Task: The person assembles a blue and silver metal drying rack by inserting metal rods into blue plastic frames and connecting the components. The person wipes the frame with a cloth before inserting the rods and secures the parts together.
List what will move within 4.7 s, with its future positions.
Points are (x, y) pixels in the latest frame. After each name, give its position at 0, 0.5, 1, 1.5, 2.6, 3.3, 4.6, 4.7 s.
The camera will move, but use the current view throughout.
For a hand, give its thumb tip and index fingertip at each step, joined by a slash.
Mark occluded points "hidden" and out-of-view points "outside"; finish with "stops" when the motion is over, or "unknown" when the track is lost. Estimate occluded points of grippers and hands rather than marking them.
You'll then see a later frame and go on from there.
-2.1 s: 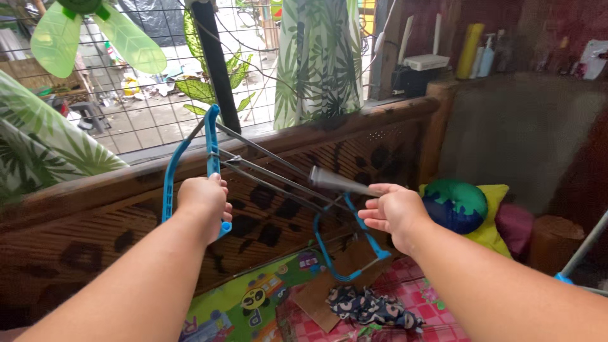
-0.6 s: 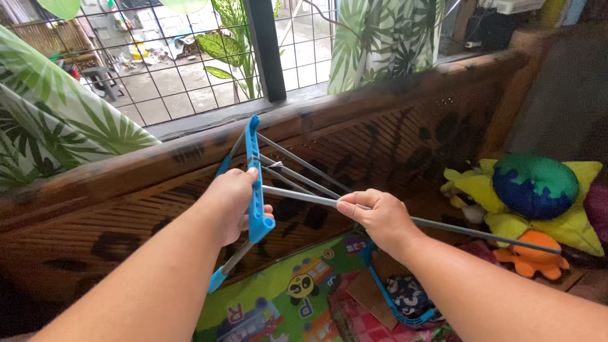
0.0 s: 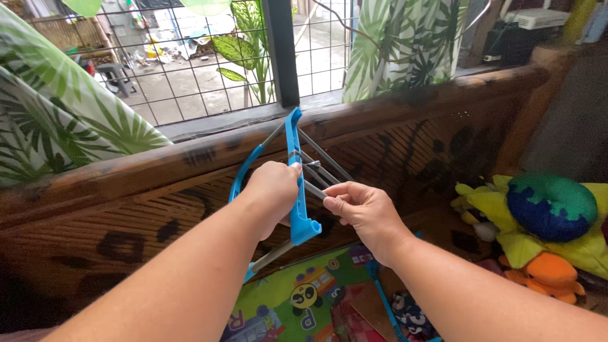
blue and silver rack section: (309, 181) (330, 164) (361, 194) (391, 153) (392, 139) (355, 201) (333, 204) (333, 204)
gray metal rod: (337, 204) (352, 193) (372, 168) (352, 159) (348, 159) (341, 168) (324, 157) (325, 153)
left hand: (298, 164)/(301, 190) (315, 160)/(314, 184) (326, 138)/(326, 167) (290, 136)/(307, 157) (268, 143)/(284, 161) (287, 151)/(303, 168) (284, 149)/(296, 174) (287, 152)/(296, 175)
right hand: (326, 201)/(323, 197) (339, 194)/(338, 190) (360, 165)/(360, 164) (331, 158)/(337, 156) (315, 156)/(325, 158) (325, 171)/(313, 147) (310, 162)/(298, 157) (310, 162)/(302, 166)

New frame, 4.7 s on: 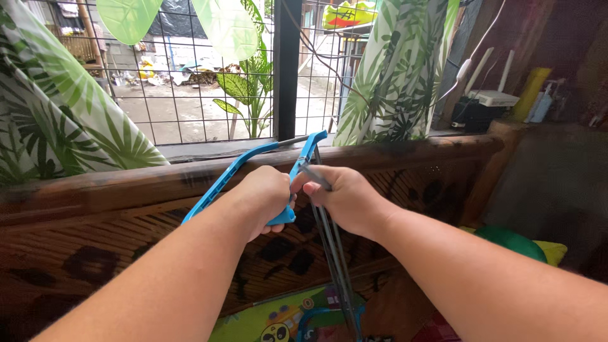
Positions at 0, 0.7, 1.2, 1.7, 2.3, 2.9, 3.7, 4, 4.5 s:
blue and silver rack section: (325, 228) (317, 214) (315, 184) (405, 189) (406, 187) (390, 175) (397, 159) (401, 168) (411, 165)
gray metal rod: (321, 181) (338, 190) (329, 180) (419, 211) (430, 198) (428, 199) (372, 201) (415, 203) (420, 197)
left hand: (287, 178)/(294, 199) (278, 161)/(280, 187) (271, 158)/(279, 180) (268, 163)/(279, 181) (276, 159)/(285, 176) (274, 165)/(287, 181) (271, 148)/(282, 180) (268, 147)/(280, 174) (270, 144)/(281, 173)
right hand: (308, 188)/(300, 192) (328, 197)/(332, 202) (313, 179)/(310, 169) (313, 180)/(313, 173) (310, 175)/(314, 165) (308, 179)/(308, 175) (298, 167)/(313, 191) (294, 181)/(305, 172) (294, 167)/(302, 168)

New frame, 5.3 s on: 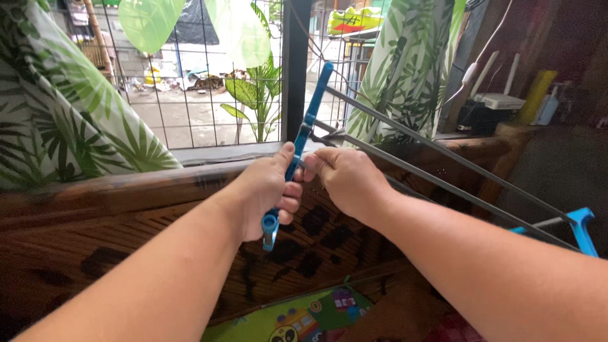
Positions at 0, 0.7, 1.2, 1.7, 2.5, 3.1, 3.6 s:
blue and silver rack section: (418, 176) (368, 180) (409, 197) (418, 222) (406, 233) (407, 238) (417, 239)
gray metal rod: (418, 204) (372, 208) (454, 218) (417, 246) (405, 267) (421, 271) (438, 271)
left hand: (291, 143)/(300, 178) (270, 166)/(277, 197) (278, 172)/(283, 198) (284, 236)/(275, 250) (475, 237)/(466, 232) (476, 243)/(484, 228) (514, 245)/(514, 235)
right hand: (308, 158)/(308, 172) (455, 189)/(468, 192) (552, 288)/(571, 293) (606, 277)/outside (491, 244)/(498, 247) (517, 217)/(519, 245) (540, 235)/(549, 251)

